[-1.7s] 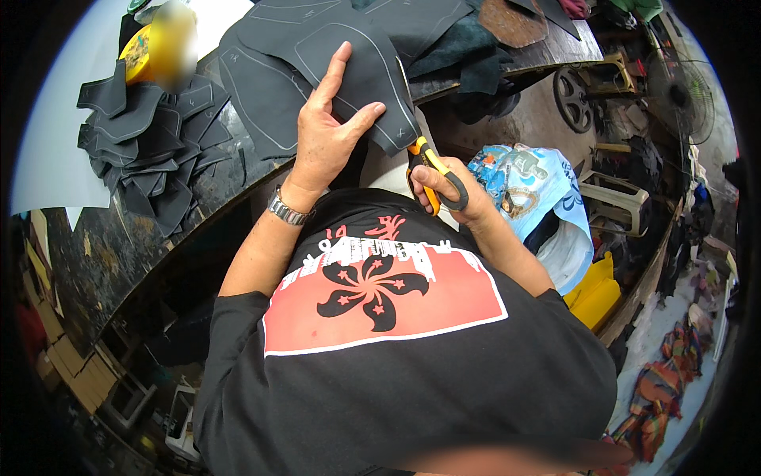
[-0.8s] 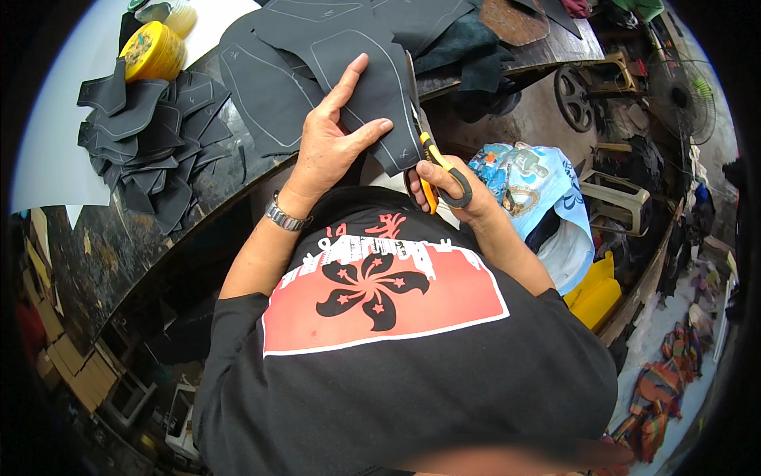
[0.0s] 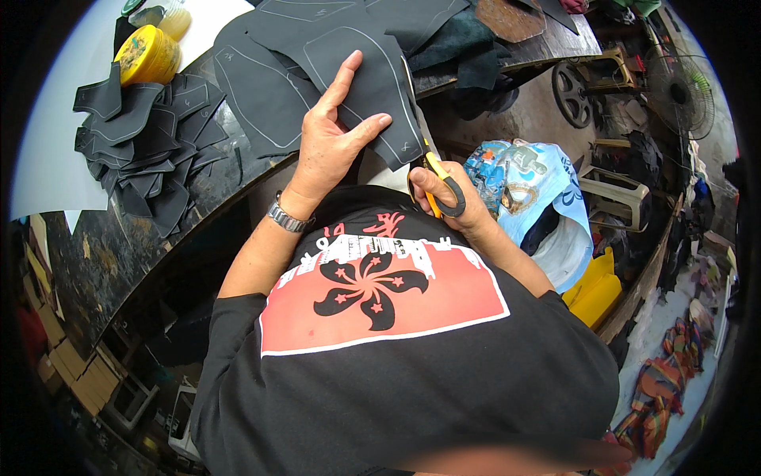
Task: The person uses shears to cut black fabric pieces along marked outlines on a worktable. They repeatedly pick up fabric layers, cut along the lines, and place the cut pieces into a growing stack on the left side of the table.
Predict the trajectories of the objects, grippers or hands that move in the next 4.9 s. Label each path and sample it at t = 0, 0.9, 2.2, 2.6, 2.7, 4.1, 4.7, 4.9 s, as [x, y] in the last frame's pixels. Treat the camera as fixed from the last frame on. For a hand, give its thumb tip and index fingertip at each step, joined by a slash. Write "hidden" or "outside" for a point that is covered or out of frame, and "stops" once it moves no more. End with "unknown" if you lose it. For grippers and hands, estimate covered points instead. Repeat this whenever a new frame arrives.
yellow and black shears: [429, 151] [422, 143] [413, 145] [417, 150] [412, 150] [405, 135] [404, 136] [405, 146]
black fabric piece with single outline: [366, 90] [370, 99] [358, 122] [358, 120] [354, 105] [354, 124] [336, 128] [325, 130]
black fabric sheet with marked outlines: [306, 17] [318, 15] [326, 27] [326, 24] [328, 23] [347, 25] [365, 29] [375, 40]
left hand: [390, 120]/[360, 56] [390, 132]/[366, 69] [368, 129]/[343, 57] [364, 124]/[342, 57] [359, 111]/[335, 55] [358, 103]/[322, 43] [352, 110]/[329, 35] [340, 118]/[332, 38]
right hand: [414, 170]/[417, 193] [409, 166]/[423, 193] [406, 173]/[411, 190] [406, 180]/[421, 198] [403, 180]/[418, 197] [390, 164]/[404, 184] [396, 169]/[404, 183] [400, 179]/[415, 190]

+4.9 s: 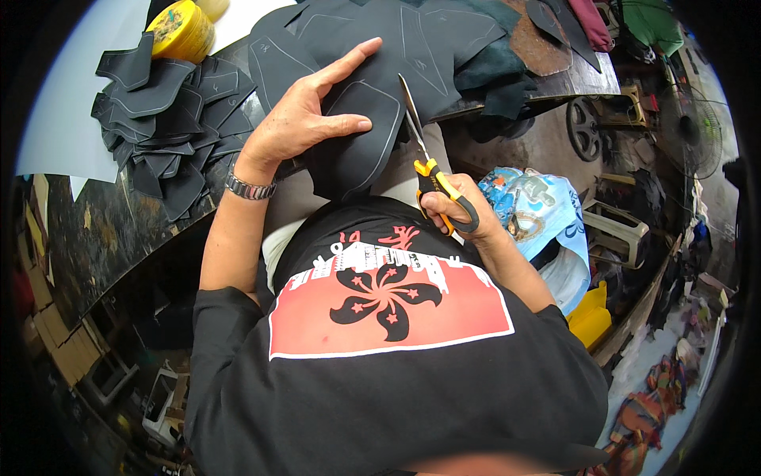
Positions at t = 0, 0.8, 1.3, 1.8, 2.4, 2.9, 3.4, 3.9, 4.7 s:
yellow and black shears: [427, 164] [427, 169] [370, 122] [358, 124] [362, 134] [353, 112] [353, 111] [358, 110] [372, 126]
black fabric piece with single outline: [354, 138] [343, 149] [296, 66] [279, 97] [274, 101] [274, 100] [269, 99] stops
black fabric sheet with marked outlines: [416, 57] [412, 76] [394, 43] [387, 58] [380, 60] [373, 52] [361, 51] [353, 51] [347, 74]
left hand: [372, 129]/[373, 48] [358, 141]/[382, 61] [308, 94]/[314, 63] [307, 96]/[306, 83] [300, 97]/[313, 90] [304, 98]/[317, 91] [300, 97]/[316, 88] [293, 106]/[308, 93] [287, 107]/[288, 82]
right hand: [419, 196]/[431, 208] [427, 205]/[436, 210] [356, 147]/[370, 177] [351, 148]/[361, 170] [350, 161]/[372, 183] [344, 133]/[358, 160] [345, 135]/[369, 161] [349, 140]/[370, 161] [369, 164]/[384, 182]

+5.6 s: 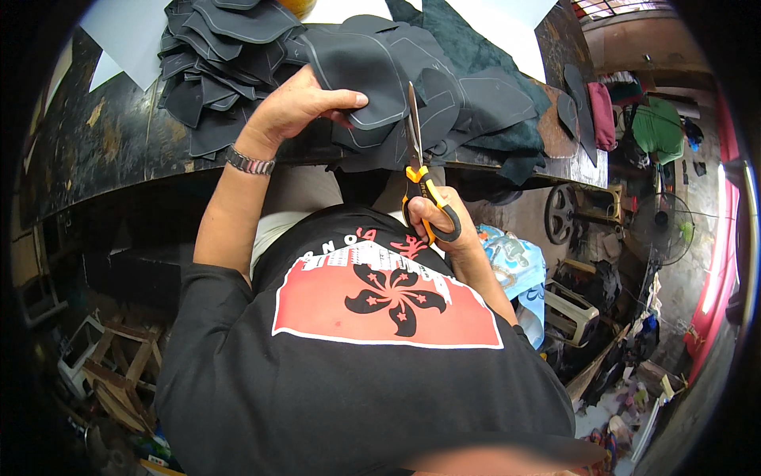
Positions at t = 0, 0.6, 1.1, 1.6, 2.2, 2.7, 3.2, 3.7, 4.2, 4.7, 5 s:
yellow and black shears: [419, 169] [420, 158] [422, 167] [422, 162] [422, 156] [421, 163] [407, 171] [411, 170] [404, 177] [408, 168] [408, 177]
black fabric piece with single outline: [359, 76] [370, 72] [375, 71] [378, 78] [383, 85] [383, 92] [371, 94] [378, 107] [374, 107] [374, 114] [375, 120]
left hand: [367, 98]/[370, 74] [385, 111]/[381, 92] [383, 96]/[359, 41] [390, 113]/[380, 46] [394, 122]/[384, 52] [392, 121]/[385, 60] [381, 118]/[369, 53] [385, 134]/[373, 66] [378, 133]/[372, 63] [378, 146]/[374, 75] [373, 149]/[375, 80]
right hand: [409, 200]/[410, 211] [406, 187]/[404, 195] [405, 196]/[409, 208] [407, 191]/[409, 202] [411, 184]/[409, 199] [404, 189]/[411, 206] [394, 196]/[398, 210] [398, 193]/[395, 206] [391, 205]/[398, 219] [394, 193]/[397, 209] [395, 202]/[407, 220]

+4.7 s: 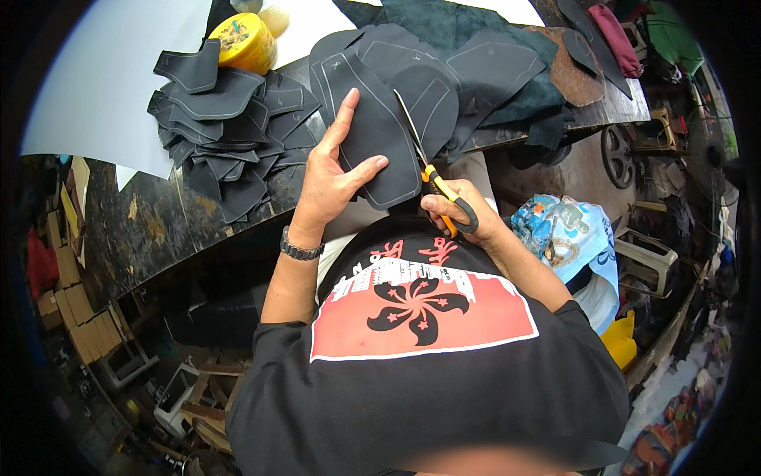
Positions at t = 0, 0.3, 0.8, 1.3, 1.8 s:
black fabric piece with single outline: [371, 133] [375, 138] [379, 139] [383, 140] [389, 151]
right hand: [420, 201]/[432, 213] [425, 209]/[446, 221] [424, 201]/[439, 214] [424, 192]/[442, 209] [419, 195]/[436, 209]

